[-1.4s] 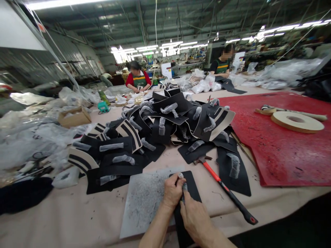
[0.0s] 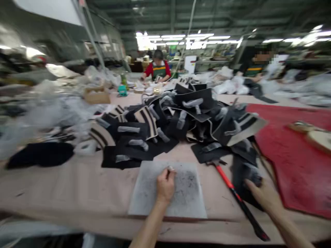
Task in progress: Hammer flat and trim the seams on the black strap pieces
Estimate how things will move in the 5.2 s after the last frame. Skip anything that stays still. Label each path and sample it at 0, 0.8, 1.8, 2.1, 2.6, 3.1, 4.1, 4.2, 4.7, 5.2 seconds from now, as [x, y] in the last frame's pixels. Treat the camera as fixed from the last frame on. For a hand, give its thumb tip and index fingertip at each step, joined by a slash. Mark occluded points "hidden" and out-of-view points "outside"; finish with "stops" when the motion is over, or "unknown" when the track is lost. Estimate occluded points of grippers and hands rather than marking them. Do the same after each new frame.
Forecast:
claw hammer with orange and black handle: [233, 192] [233, 192] [233, 192] [233, 192] [240, 198] [252, 184] [247, 194] stops
small metal punch tool: [170, 170] [174, 169] [194, 168] [195, 170] [195, 169] [196, 171] [196, 171] [195, 171] [172, 156] [189, 169]
black panel with wrapped strap: [248, 180] [202, 199] [204, 197] [211, 200] [209, 205] [205, 204] [207, 203] [207, 203] [208, 199] [208, 210]
left hand: [176, 170]/[177, 173] [179, 169]/[178, 169] [196, 169]/[197, 168] [198, 172]/[199, 171] [197, 173]/[200, 173] [197, 174]/[200, 175] [198, 174]/[200, 174] [198, 174]/[200, 174] [175, 155]/[174, 155] [194, 171]/[194, 172]
right hand: [244, 173]/[249, 171] [201, 200]/[201, 184] [197, 202]/[197, 190] [220, 189]/[220, 182] [240, 192]/[241, 200] [248, 195]/[249, 200] [226, 194]/[220, 181] [214, 206]/[201, 194] [214, 195]/[210, 191] [200, 192]/[201, 186]

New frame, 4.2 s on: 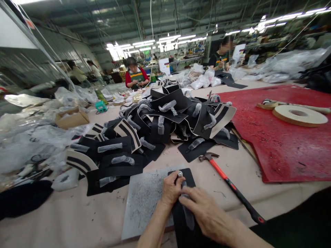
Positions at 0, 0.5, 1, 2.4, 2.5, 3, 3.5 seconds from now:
claw hammer with orange and black handle: [228, 182] [228, 182] [228, 182] [229, 184] [229, 188] [218, 187] [239, 178]
small metal punch tool: [179, 174] [153, 167] [171, 176] [181, 175] [181, 176] [183, 180] [183, 177]
black panel with wrapped strap: [188, 207] [188, 201] [192, 210] [194, 213] stops
left hand: [182, 177]/[184, 177] [155, 166]/[156, 165] [176, 176]/[177, 177] [185, 178]/[186, 179] [185, 179]/[187, 180] [185, 181]/[188, 184] [185, 181]/[187, 183]
right hand: [199, 206]/[186, 198] [198, 195]/[194, 191] [185, 195]/[187, 188] [228, 182]/[229, 183] [225, 183]/[226, 187] [214, 191]/[220, 197] [228, 187]/[228, 191]

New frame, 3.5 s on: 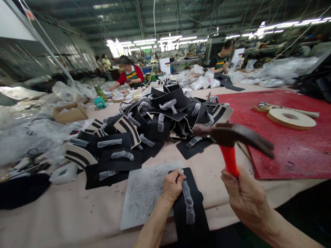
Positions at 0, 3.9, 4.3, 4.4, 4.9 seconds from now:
claw hammer with orange and black handle: [233, 172] [219, 180] stops
small metal punch tool: [181, 173] hidden [163, 176] stops
white plastic bin: hidden outside [308, 227] stops
right hand: [222, 179]/[222, 183] outside [278, 221]/[281, 214] [250, 190]/[250, 183] [196, 141]/[197, 139]

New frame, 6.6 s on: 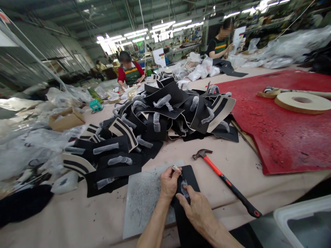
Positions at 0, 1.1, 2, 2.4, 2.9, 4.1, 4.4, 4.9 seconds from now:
claw hammer with orange and black handle: [224, 178] [219, 172] [216, 178] [221, 172] [228, 176] stops
small metal punch tool: [176, 169] [179, 172] [180, 172] [180, 172] [161, 164] [172, 167] [175, 169] [176, 169]
left hand: [179, 170]/[180, 169] [181, 174]/[184, 176] [182, 174]/[183, 177] [182, 175]/[184, 175] [165, 162]/[168, 165] [175, 167]/[176, 167] [178, 170]/[179, 170] [178, 170]/[180, 169]
right hand: [180, 193]/[182, 188] [213, 170]/[214, 178] [214, 182]/[217, 188] [219, 170]/[220, 176] [193, 211]/[182, 198] [183, 193]/[185, 183] stops

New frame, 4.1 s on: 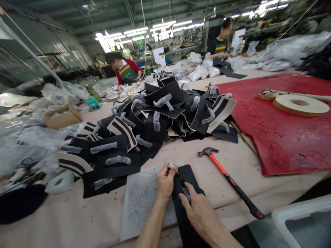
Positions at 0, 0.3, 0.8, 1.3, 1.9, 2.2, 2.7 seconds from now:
claw hammer with orange and black handle: [228, 177] [228, 177] [228, 177] [228, 177] [228, 177] [228, 180] [216, 191]
small metal punch tool: [172, 167] [175, 170] [176, 169] [176, 170] [178, 171] [178, 171] [180, 174]
black panel with wrapped strap: [190, 203] [189, 203] [190, 204] [191, 206] [193, 208] stops
left hand: [175, 168]/[176, 167] [178, 171]/[179, 170] [178, 170]/[180, 169] [179, 171]/[180, 170] [181, 173]/[182, 171] [182, 174]/[183, 174] [181, 175]/[183, 178]
right hand: [183, 194]/[185, 183] [184, 191]/[184, 185] [183, 192]/[184, 186] [183, 193]/[184, 186] [195, 187]/[196, 180] [226, 181]/[227, 182] [215, 188]/[220, 193]

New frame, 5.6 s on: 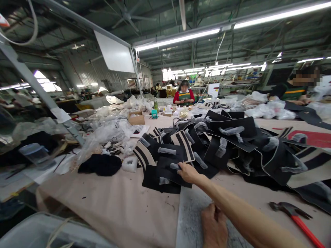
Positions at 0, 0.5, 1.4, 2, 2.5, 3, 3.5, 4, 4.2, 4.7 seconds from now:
claw hammer with orange and black handle: [308, 232] [308, 232] [308, 232] [308, 232] outside outside outside outside outside outside
small metal punch tool: hidden [218, 208] [241, 202] [247, 205] [250, 208] [250, 212] [251, 209] [252, 212] [251, 209] [222, 186]
black panel with wrapped strap: [174, 170] [253, 211] outside outside outside outside outside outside outside outside
left hand: [222, 210]/[225, 216] [225, 209]/[224, 216] [247, 205]/[246, 205] [252, 209]/[251, 209] [256, 213]/[255, 216] [254, 214]/[255, 219] [255, 215]/[257, 220] [254, 215]/[257, 220] [255, 217]/[257, 219] [227, 184]/[224, 186]
right hand: [178, 170]/[178, 166] [261, 201]/[255, 187] outside [266, 247]/[256, 246] outside outside outside outside outside/[280, 234] outside

